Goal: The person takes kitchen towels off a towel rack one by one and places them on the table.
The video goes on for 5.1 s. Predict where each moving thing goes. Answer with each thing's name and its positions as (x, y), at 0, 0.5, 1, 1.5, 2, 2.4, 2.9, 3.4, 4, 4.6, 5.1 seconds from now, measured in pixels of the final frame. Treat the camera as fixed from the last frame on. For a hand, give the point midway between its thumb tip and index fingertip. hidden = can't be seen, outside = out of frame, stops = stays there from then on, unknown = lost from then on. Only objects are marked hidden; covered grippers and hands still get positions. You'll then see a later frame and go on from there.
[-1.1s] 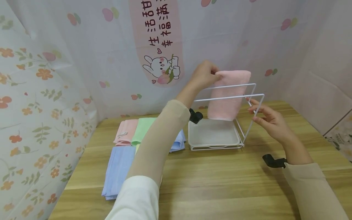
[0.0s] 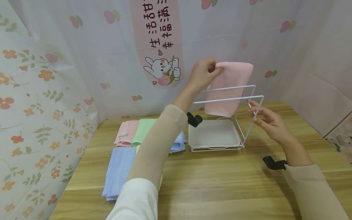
pink towel: (228, 89) (228, 85) (219, 80) (210, 70) (200, 66) (192, 61) (177, 56) (166, 63) (162, 100) (170, 143) (171, 171)
left hand: (224, 69) (223, 65) (214, 59) (201, 53) (184, 53) (172, 51) (157, 48) (147, 52) (152, 77) (164, 119) (164, 143)

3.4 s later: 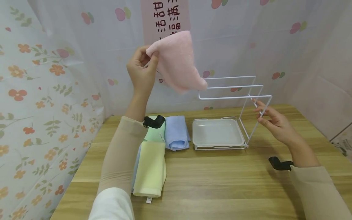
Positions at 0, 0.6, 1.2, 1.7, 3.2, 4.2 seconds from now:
pink towel: (176, 62) (170, 98) (177, 141) (177, 167) (178, 170) hidden
left hand: (157, 50) (161, 75) (171, 117) (170, 140) (171, 147) unknown

